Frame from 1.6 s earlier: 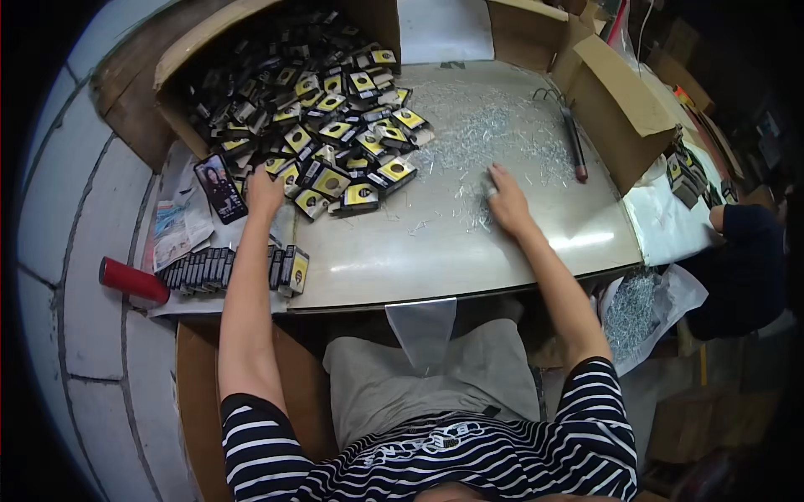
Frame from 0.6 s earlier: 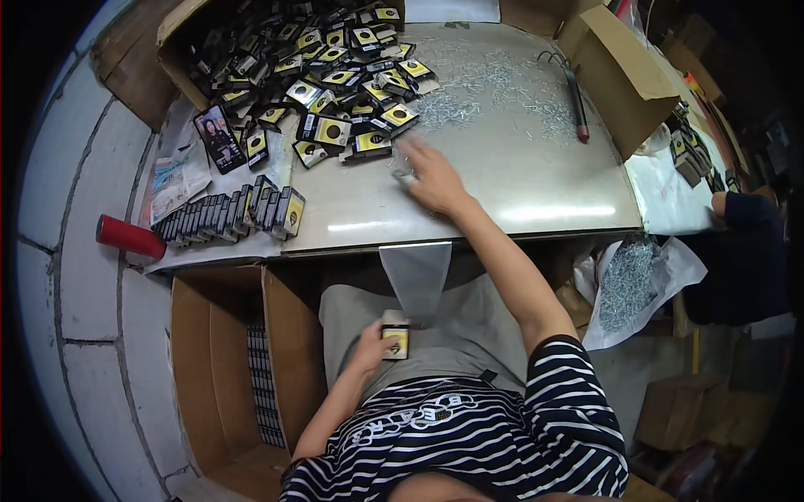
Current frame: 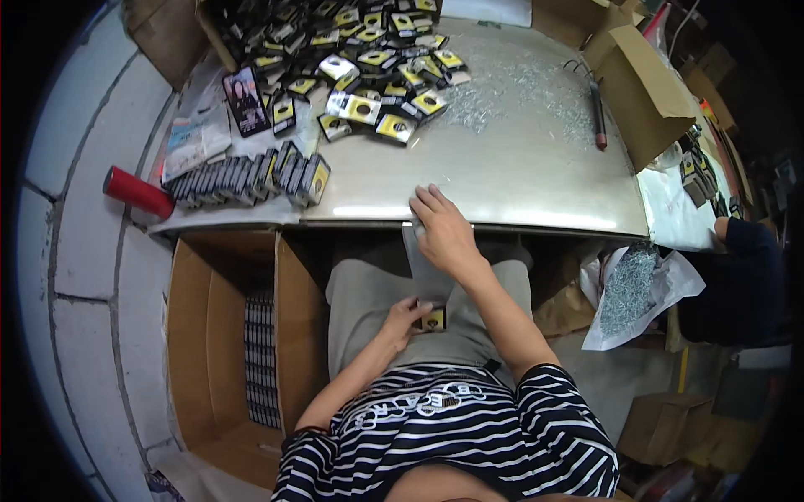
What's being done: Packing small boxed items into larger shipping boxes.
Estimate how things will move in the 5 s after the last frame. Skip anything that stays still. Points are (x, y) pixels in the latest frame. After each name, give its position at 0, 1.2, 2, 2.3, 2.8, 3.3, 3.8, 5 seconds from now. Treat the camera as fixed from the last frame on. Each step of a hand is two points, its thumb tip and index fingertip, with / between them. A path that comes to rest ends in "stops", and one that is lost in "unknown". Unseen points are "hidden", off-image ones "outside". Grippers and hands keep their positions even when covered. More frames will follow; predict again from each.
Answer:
small black and yellow box: (431, 319) (419, 320) (422, 316) (388, 248) (325, 188) stops
small black and yellow box: (396, 128) (396, 128) (396, 128) (396, 128) (388, 110) (397, 206) (389, 329) (434, 334)
bunch of silver paper clips: hidden hidden hidden (472, 105) (485, 133) (468, 163) (463, 176) (435, 303)
left hand: (432, 310)/(432, 298) (429, 334)/(415, 301) (423, 306)/(403, 262) (383, 240)/(377, 223) (384, 130)/(390, 114) (398, 199)/(392, 185) (393, 323)/(392, 309) (432, 338)/(438, 325)
right hand: (430, 229)/(413, 199) (435, 295)/(410, 270) (438, 292)/(427, 280) (445, 257)/(426, 228) (506, 152)/(492, 131) (485, 174)/(472, 149) (473, 176)/(461, 148) (459, 298)/(448, 280)

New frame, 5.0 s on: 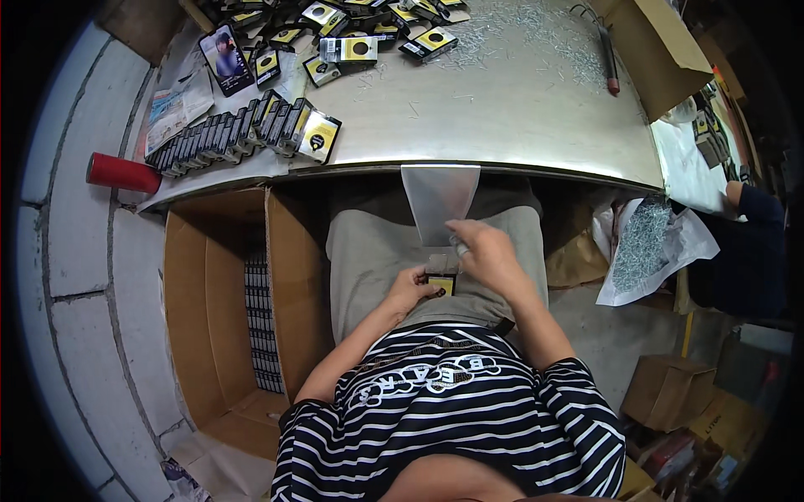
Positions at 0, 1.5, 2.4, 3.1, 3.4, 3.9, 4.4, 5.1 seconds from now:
small black and yellow box: (440, 286) (422, 259) (422, 195) (328, 129) stops
small black and yellow box: (357, 50) (357, 50) (357, 50) (374, 36) (431, 127) (434, 272) (432, 265) (430, 255)
bunch of silver paper clips: hidden hidden (477, 42) (474, 69) (453, 78) (436, 151) (422, 245) hidden
left hand: (438, 290)/(443, 276) (420, 257)/(388, 207) (419, 189)/(414, 165) (373, 64)/(363, 40) (418, 119)/(409, 97) (433, 277)/(434, 255) (435, 273)/(440, 247) (440, 253)/(419, 204)
right hand: (465, 246)/(453, 226) (430, 227)/(427, 217) (453, 198)/(444, 176) (490, 97)/(482, 81) (462, 99)/(457, 77) (433, 148)/(424, 121) (452, 256)/(437, 240) (441, 250)/(433, 238)

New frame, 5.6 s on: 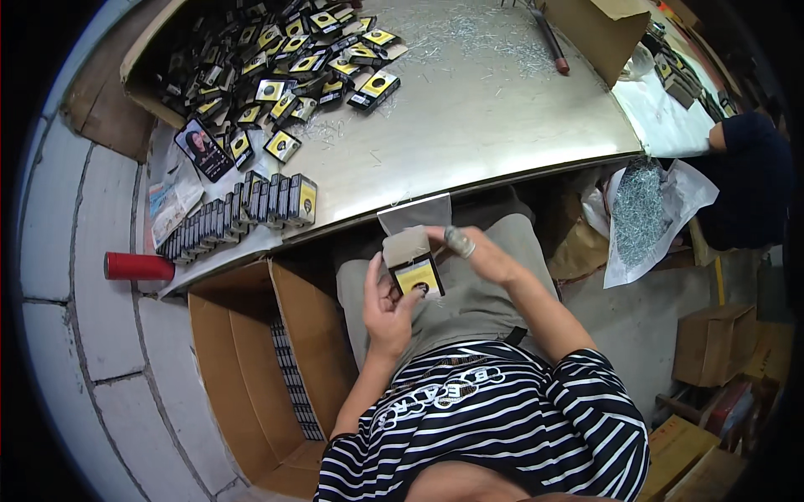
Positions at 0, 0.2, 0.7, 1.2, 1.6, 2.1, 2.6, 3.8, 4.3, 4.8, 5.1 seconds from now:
small black and yellow box: (416, 275) (426, 290) (431, 296) (401, 229) (358, 214) (310, 197) stops
small black and yellow box: (376, 89) (376, 89) (376, 89) (376, 89) (376, 89) (393, 98) (366, 121) (437, 297) (415, 295) (429, 288) (391, 284)
bunch of silver paper clips: hidden hidden hidden hidden hidden (425, 89) (428, 126) (397, 206) (422, 276) hidden hidden
left hand: (424, 291)/(396, 258) (428, 298)/(399, 266) (433, 294)/(392, 254) (387, 226)/(381, 206) (374, 130)/(365, 84) (391, 112)/(376, 93) (357, 124)/(336, 108) (430, 284)/(427, 277) (429, 294)/(427, 284) (427, 291)/(426, 279) (389, 238)/(374, 206)
right hand: (431, 243)/(416, 242) (420, 257)/(392, 249) (430, 266)/(422, 264) (453, 233)/(436, 207) (535, 66)/(538, 47) (439, 115)/(435, 88) (431, 129)/(431, 101) (401, 222)/(393, 197) (428, 295)/(422, 285) (449, 278)/(442, 266) (409, 272)/(397, 261)

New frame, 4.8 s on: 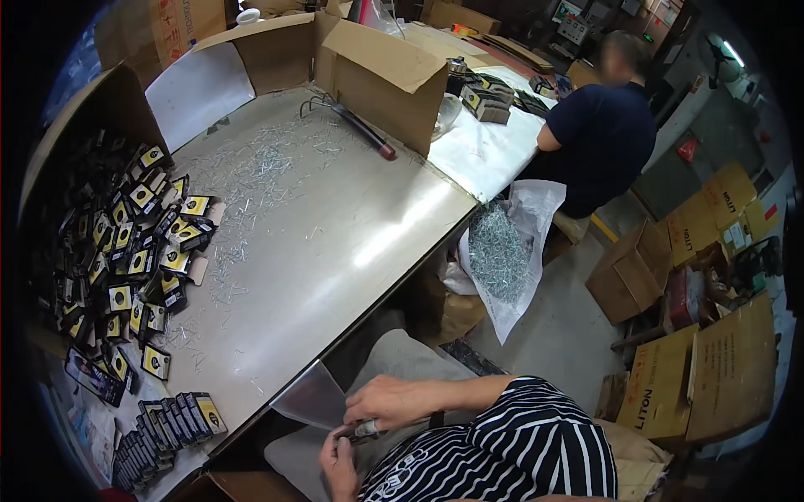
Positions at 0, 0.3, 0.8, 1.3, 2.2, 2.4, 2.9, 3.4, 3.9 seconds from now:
small black and yellow box: (354, 434) (320, 457) (306, 434) (334, 456) (362, 473) (347, 468) (316, 458) (277, 442) (209, 405)
left hand: (354, 438)/(347, 427) (298, 438)/(268, 415) (300, 437)/(259, 422) (328, 452)/(302, 446) (355, 463)/(322, 450) (323, 459)/(316, 454) unknown
right hand: (365, 429)/(353, 422) (330, 447)/(315, 442) (311, 400)/(282, 389) (320, 439)/(300, 436) (355, 456)/(339, 458) (373, 455)/(355, 453) (381, 432)/(374, 428) (369, 397)/(375, 397) (205, 343)/(181, 333)

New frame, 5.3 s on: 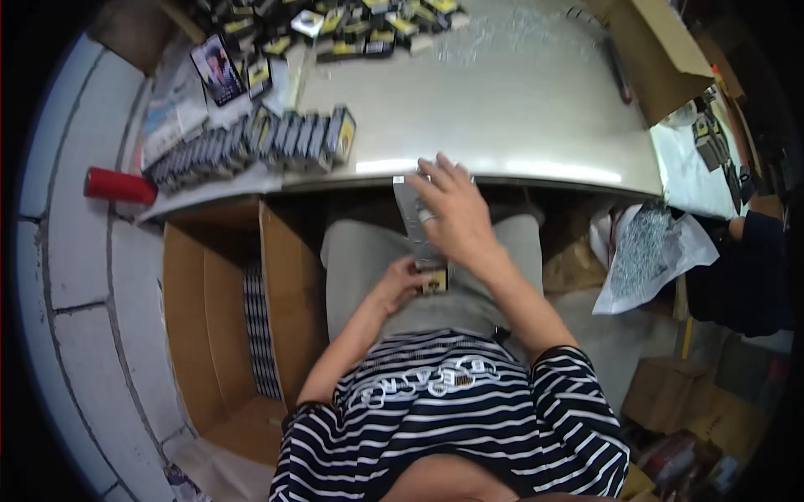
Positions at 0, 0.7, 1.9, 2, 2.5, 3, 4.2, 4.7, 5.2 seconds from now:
small black and yellow box: (431, 279) (432, 295) (428, 245) (426, 257) (446, 275) (436, 260) (354, 147) stops
small black and yellow box: (327, 30) (327, 30) (327, 30) (327, 30) (327, 30) (327, 30) (327, 30) (349, 6) (426, 177)
bunch of silver paper clips: (426, 228) (435, 274) hidden hidden hidden hidden hidden hidden hidden
bunch of silver paper clips: hidden hidden hidden hidden hidden (460, 56) (460, 56) (454, 79) (430, 106)
left hand: (430, 283)/(434, 263) (435, 290)/(439, 280) (375, 225)/(379, 203) (410, 249)/(408, 220) (454, 283)/(434, 246) (439, 260)/(411, 215) (368, 102)/(347, 77) (361, 34)/(342, 18) (422, 210)/(437, 169)
right hand: (434, 212)/(417, 181) (467, 268)/(450, 250) (470, 227)/(457, 207) (466, 228)/(454, 208) (462, 236)/(428, 196) (441, 241)/(432, 230) (458, 109)/(464, 86) (461, 81)/(454, 62) (439, 106)/(430, 83)

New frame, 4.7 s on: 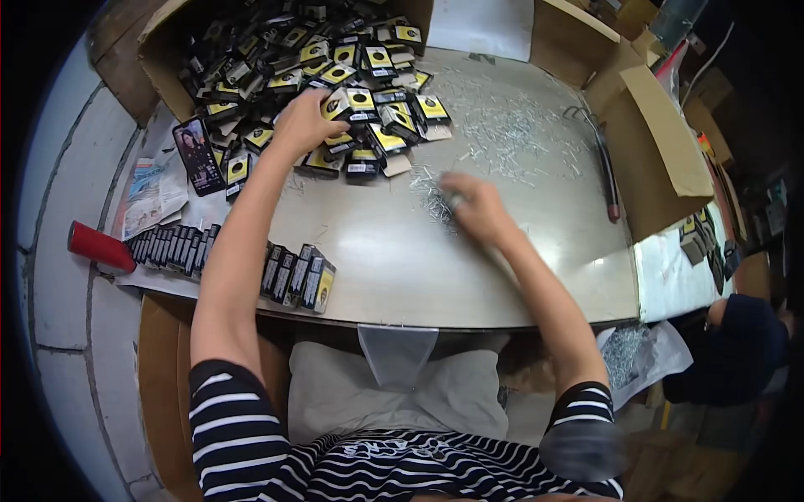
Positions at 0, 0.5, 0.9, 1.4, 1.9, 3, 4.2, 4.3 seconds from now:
small black and yellow box: (334, 107) (386, 341) (345, 404) (397, 394) (392, 406) (394, 407) (379, 411) (381, 410)
bunch of silver paper clips: (438, 201) (409, 235) (409, 238) (391, 388) hidden hidden hidden hidden
left hand: (346, 137)/(330, 111) (385, 361)/(404, 322) (349, 405)/(348, 374) (390, 398)/(397, 376) (391, 402)/(398, 391) (392, 409)/(373, 384) (383, 397)/(368, 363) (385, 395)/(372, 364)
right hand: (446, 200)/(443, 175) (420, 230)/(412, 203) (426, 223)/(431, 195) (424, 378)/(402, 356) (420, 400)/(410, 385) (399, 367)/(371, 350) (394, 391)/(385, 380) (395, 392)/(386, 379)

